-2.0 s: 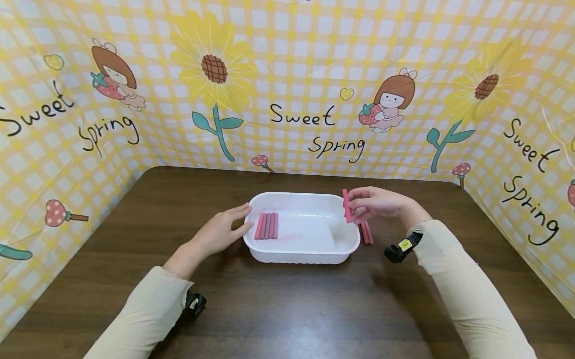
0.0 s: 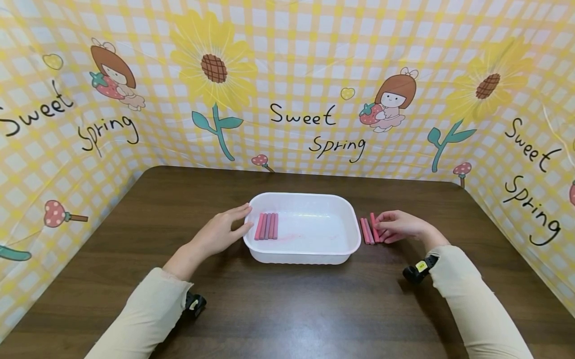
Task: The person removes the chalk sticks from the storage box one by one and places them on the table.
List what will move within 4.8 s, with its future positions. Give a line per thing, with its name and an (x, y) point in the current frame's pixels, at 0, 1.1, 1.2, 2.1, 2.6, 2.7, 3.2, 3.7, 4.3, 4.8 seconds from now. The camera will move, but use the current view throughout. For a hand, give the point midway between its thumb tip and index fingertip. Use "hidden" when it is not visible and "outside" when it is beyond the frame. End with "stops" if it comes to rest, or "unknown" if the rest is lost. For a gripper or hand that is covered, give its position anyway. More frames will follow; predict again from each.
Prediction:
right hand: (363, 226) (362, 212) (358, 209) (309, 208) (292, 208) (288, 207) (280, 209) (273, 212) (270, 223) (268, 225)

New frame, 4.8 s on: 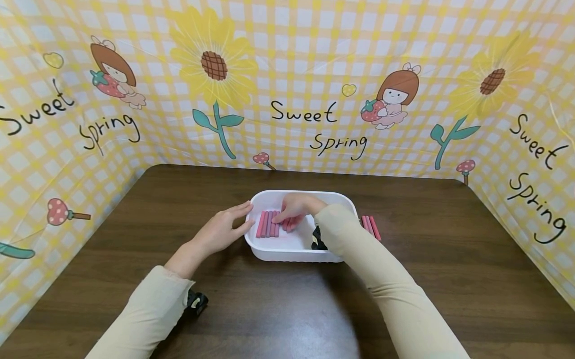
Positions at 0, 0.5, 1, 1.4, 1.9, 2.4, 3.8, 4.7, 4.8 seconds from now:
light pink chalk stick: (277, 224) (279, 224) (282, 217) (283, 211) (289, 207) (296, 206) (327, 205) (354, 207) (358, 208)
right hand: (269, 223) (271, 223) (273, 216) (273, 210) (280, 206) (287, 203) (316, 204) (343, 207) (346, 208)

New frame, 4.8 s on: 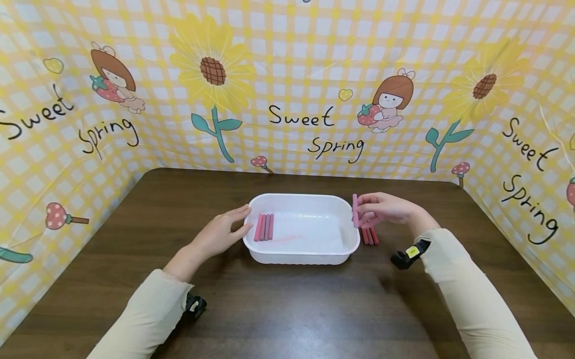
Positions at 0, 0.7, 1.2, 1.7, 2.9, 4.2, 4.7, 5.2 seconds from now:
light pink chalk stick: (355, 210) (370, 217) (375, 221) (379, 225) (376, 229) stops
right hand: (344, 210) (359, 217) (365, 219) (368, 223) (359, 213) (312, 204) (295, 205) (283, 207)

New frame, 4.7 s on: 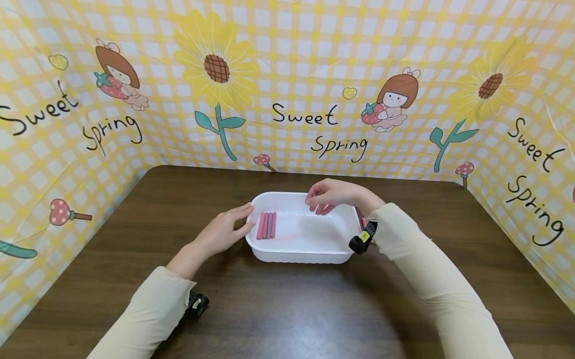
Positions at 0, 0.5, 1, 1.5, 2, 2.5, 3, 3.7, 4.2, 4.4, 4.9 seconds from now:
dusty pink chalk stick: (273, 225) (273, 225) (273, 225) (273, 225) (273, 225) (273, 225) (276, 225) (279, 216) (282, 208) (285, 205) (295, 201)
right hand: (298, 204) (286, 206) (278, 210) (272, 218) (267, 223) (266, 224) (267, 225) (270, 217) (274, 207) (276, 204) (286, 200)

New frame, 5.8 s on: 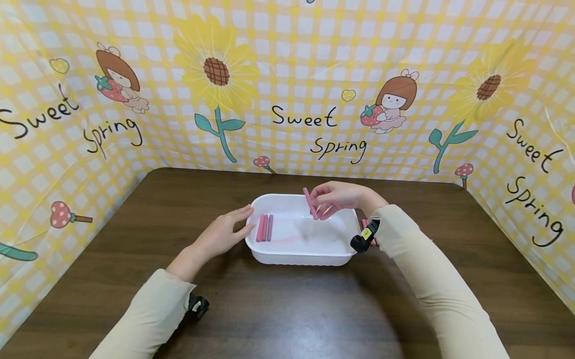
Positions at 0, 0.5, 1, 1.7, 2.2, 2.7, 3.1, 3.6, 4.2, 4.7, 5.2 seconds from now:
dusty pink chalk stick: (310, 203) (320, 204) (331, 205) (345, 208) (356, 209) (368, 210) (382, 214) (386, 224) (384, 231) stops
right hand: (301, 203) (310, 203) (321, 205) (334, 208) (345, 209) (357, 210) (372, 214) (375, 223) (372, 230) (368, 217) (345, 204)

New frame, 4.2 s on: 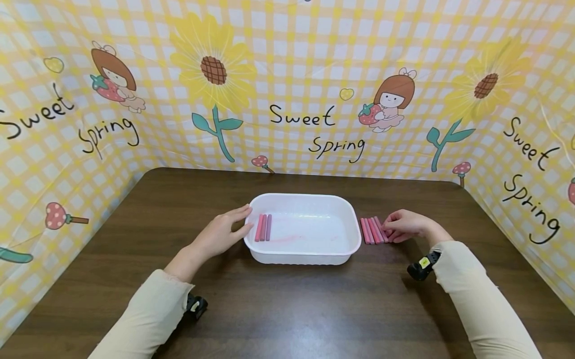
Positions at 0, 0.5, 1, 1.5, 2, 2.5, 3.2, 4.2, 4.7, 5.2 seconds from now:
right hand: (371, 229) (366, 216) (344, 203) (318, 203) (295, 206) (280, 209) (269, 214) (261, 225) stops

